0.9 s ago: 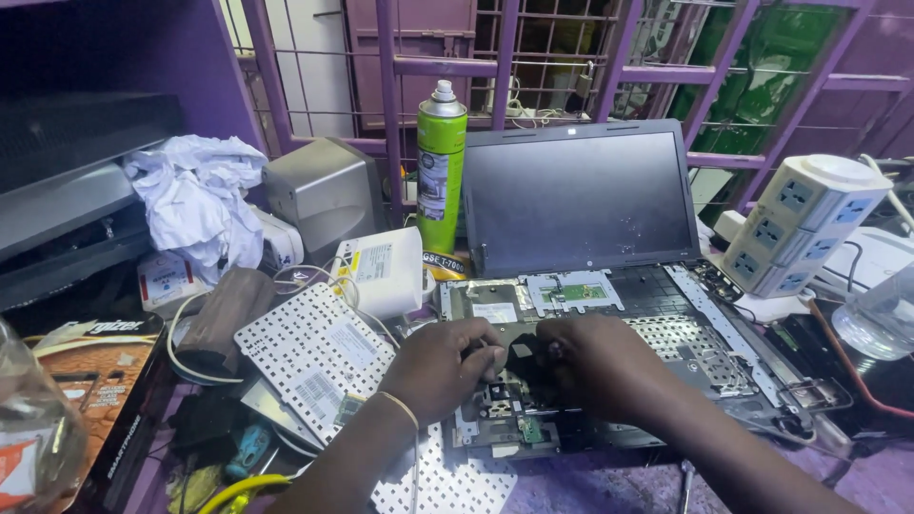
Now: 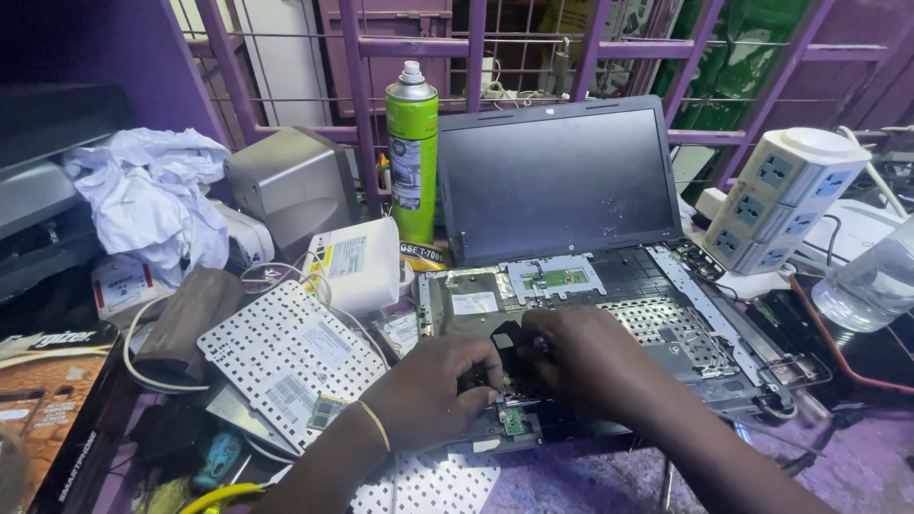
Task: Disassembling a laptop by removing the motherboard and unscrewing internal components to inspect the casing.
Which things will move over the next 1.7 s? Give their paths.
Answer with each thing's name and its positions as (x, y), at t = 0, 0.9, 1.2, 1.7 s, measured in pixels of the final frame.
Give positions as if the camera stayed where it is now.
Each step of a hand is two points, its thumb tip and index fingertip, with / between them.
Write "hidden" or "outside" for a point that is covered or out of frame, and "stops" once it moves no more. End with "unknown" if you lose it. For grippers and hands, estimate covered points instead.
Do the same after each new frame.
right hand: (536, 362)/(535, 361) (529, 430)/(520, 423) (524, 428)/(527, 423) (494, 442)/(507, 408)

